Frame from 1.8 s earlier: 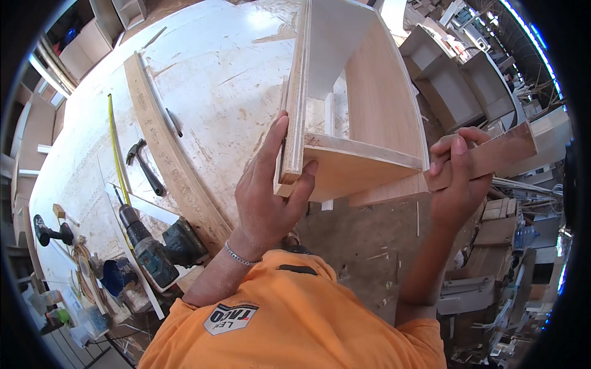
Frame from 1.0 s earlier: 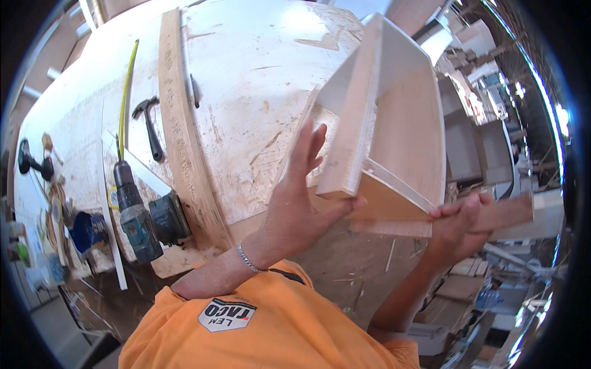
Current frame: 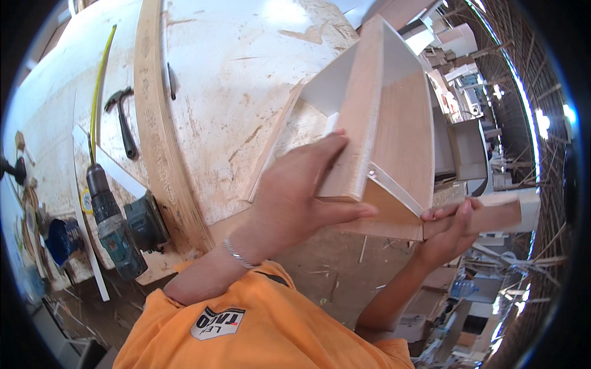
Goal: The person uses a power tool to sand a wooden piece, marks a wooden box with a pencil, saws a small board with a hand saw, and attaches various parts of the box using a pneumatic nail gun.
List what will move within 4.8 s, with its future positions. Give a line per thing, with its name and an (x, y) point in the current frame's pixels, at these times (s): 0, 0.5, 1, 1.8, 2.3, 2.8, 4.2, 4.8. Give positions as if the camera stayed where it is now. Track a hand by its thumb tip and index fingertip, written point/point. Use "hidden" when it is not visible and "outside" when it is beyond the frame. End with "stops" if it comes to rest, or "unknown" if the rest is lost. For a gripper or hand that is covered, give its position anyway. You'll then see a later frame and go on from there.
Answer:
open plywood box frame: (360, 134) (357, 130) (338, 120) (274, 119) (275, 108) (288, 107) stops
short white-faced wood strip: (476, 220) (459, 181) (452, 181) (304, 201) (322, 207) (378, 148) (356, 141) (356, 141)
olive-green pneumatic nail gun: hidden hidden hidden (368, 97) (368, 97) (368, 97) (428, 91) (351, 202)
left hand: (365, 209)/(342, 133) (355, 212)/(322, 120) (311, 70)/(320, 104) (353, 180)/(332, 149) (321, 165)/(308, 136) (275, 198)/(277, 164) (278, 191)/(237, 175) (260, 212)/(235, 189)
right hand: (469, 203)/(468, 196) (420, 185)/(432, 164) (418, 183)/(415, 156) (287, 199)/(289, 197) (309, 210)/(314, 208) (366, 157)/(375, 156) (426, 90)/(424, 93) (342, 189)/(342, 181)

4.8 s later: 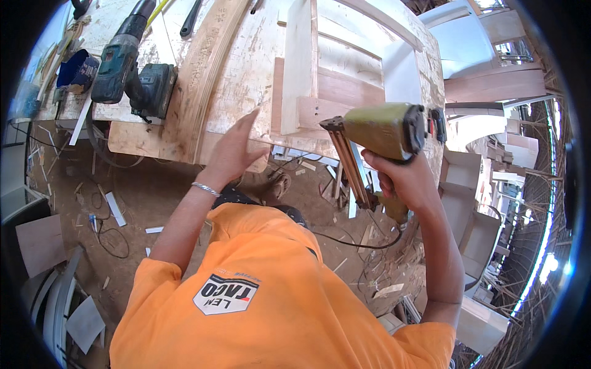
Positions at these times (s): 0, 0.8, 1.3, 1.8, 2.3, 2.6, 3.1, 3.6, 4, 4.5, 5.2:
short white-faced wood strip: (394, 155) (394, 155) (394, 155) (394, 155) (394, 155) (394, 155) (394, 155) (394, 155) (394, 155) (395, 160) (128, 148)
olive-green pneumatic nail gun: (380, 148) (362, 144) (363, 140) (360, 147) (458, 191) (438, 176) (430, 163) (432, 165) (432, 165) (432, 165) hidden
left hand: (265, 149)/(256, 111) (215, 147)/(218, 141) (213, 143)/(216, 139) (209, 141)/(212, 136) (220, 126)/(223, 119) (348, 126)/(352, 115) (370, 160)/(379, 132) (292, 127)/(289, 122) (199, 127)/(198, 121) (213, 197)/(209, 187) (151, 172)/(143, 138)
right hand: (367, 160)/(369, 156) (357, 155)/(367, 157) (356, 152)/(365, 150) (354, 158)/(363, 164) (449, 187)/(448, 193) (432, 184)/(435, 177) (422, 168)/(428, 164) (399, 167)/(403, 163) (377, 181)/(384, 177) (380, 162)/(378, 172) (167, 193)/(168, 170)

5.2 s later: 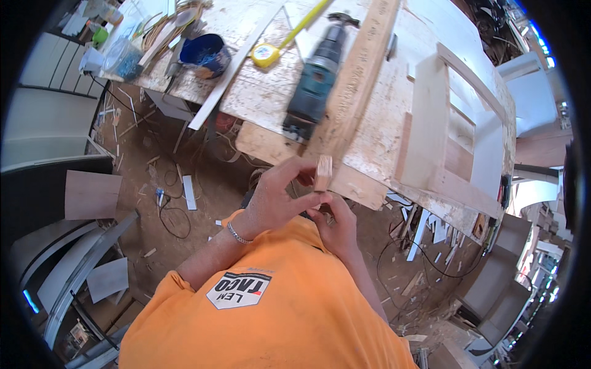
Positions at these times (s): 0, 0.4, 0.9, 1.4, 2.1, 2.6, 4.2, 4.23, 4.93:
short white-faced wood strip: (323, 175) (216, 143) (208, 132) (172, 55) (133, 79) (174, 184) (264, 151) stops
angle grinder with yellow sanding disc: (177, 61) (177, 61) (177, 61) (181, 39) (166, 78) (240, 201) (213, 195) (214, 195) (216, 190)
left hand: (323, 197)/(319, 165) (225, 137)/(237, 123) (222, 118)/(223, 114) (186, 65)/(169, 52) (143, 103)/(156, 83) (178, 197)/(202, 181) (282, 158)/(287, 151) (282, 159)/(287, 153) (288, 157)/(294, 158)
right hand: (309, 213)/(318, 194) (272, 188)/(292, 171) (286, 95)/(302, 86) (292, 114)/(301, 115) (145, 93)/(169, 84) (235, 209)/(233, 186) (212, 192)/(219, 192) (212, 191)/(220, 191) (219, 186)/(222, 183)

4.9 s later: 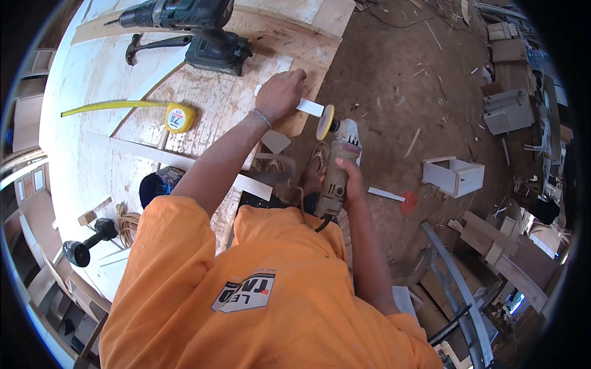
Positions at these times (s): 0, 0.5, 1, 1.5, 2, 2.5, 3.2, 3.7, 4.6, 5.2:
left hand: (301, 84)/(300, 79) (300, 83)/(300, 79) (300, 83)/(299, 78) (300, 84)/(300, 78) (300, 84)/(299, 78) (298, 83)/(297, 77) (294, 100)/(293, 83) (292, 102)/(291, 91) (290, 89)/(291, 81) (288, 89)/(289, 82)

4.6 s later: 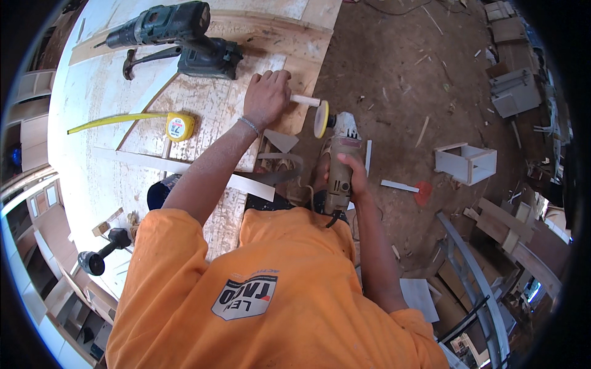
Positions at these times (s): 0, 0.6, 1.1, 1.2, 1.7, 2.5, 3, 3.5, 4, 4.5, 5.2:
short white-faced wood strip: (295, 98) (293, 98) (290, 97) (290, 97) (285, 95) (280, 94) (282, 94) (281, 99) stops
angle grinder with yellow sanding disc: (343, 160) (341, 155) (350, 154) (353, 153) (360, 156) (364, 161) (362, 159) (406, 147) (229, 169) (178, 304) (180, 259)
left hand: (286, 87)/(287, 78) (285, 87)/(286, 79) (282, 85)/(283, 78) (281, 85)/(282, 78) (277, 83)/(279, 77) (270, 82)/(273, 75) (271, 80)/(272, 72) (368, 210)/(378, 145) (313, 180)/(268, 154) (238, 254)/(223, 254) (236, 230)/(215, 240)
right hand: (340, 155)/(335, 152) (336, 150)/(333, 147) (335, 148)/(331, 146) (335, 148)/(331, 146) (331, 147)/(329, 141) (328, 144)/(325, 135) (331, 143)/(326, 136) (407, 136)/(380, 123) (253, 143)/(241, 158) (229, 203)/(221, 193) (281, 99)/(278, 85)

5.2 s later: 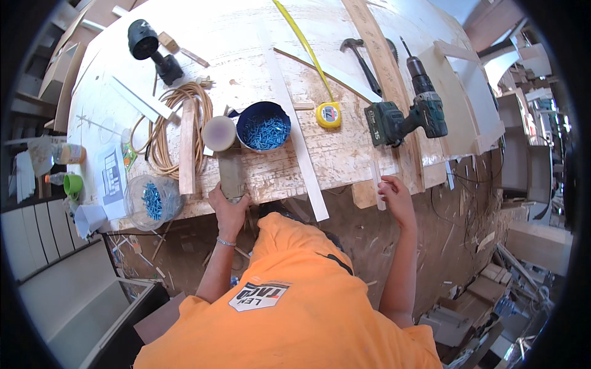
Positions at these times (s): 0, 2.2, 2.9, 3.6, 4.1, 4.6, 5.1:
open plywood box frame: (466, 97) (476, 109) (504, 112) (509, 105) stops
short white-faced wood strip: (378, 184) (477, 200) (518, 179) (529, 164) (527, 148) (525, 143) (525, 139)
angle grinder with yellow sanding disc: (228, 162) hidden (326, 180) stops
left hand: (246, 197)/(222, 182) (486, 145)/(490, 122) (527, 94)/(515, 83) (520, 117)/(512, 110) (527, 146)/(520, 143) (529, 142)/(522, 141) (529, 141)/(524, 140)
right hand: (381, 186)/(382, 177) (482, 199)/(480, 200) (520, 174)/(514, 167) (525, 170)/(529, 157) (523, 155)/(530, 140) (523, 153)/(528, 139) (524, 149)/(529, 138)

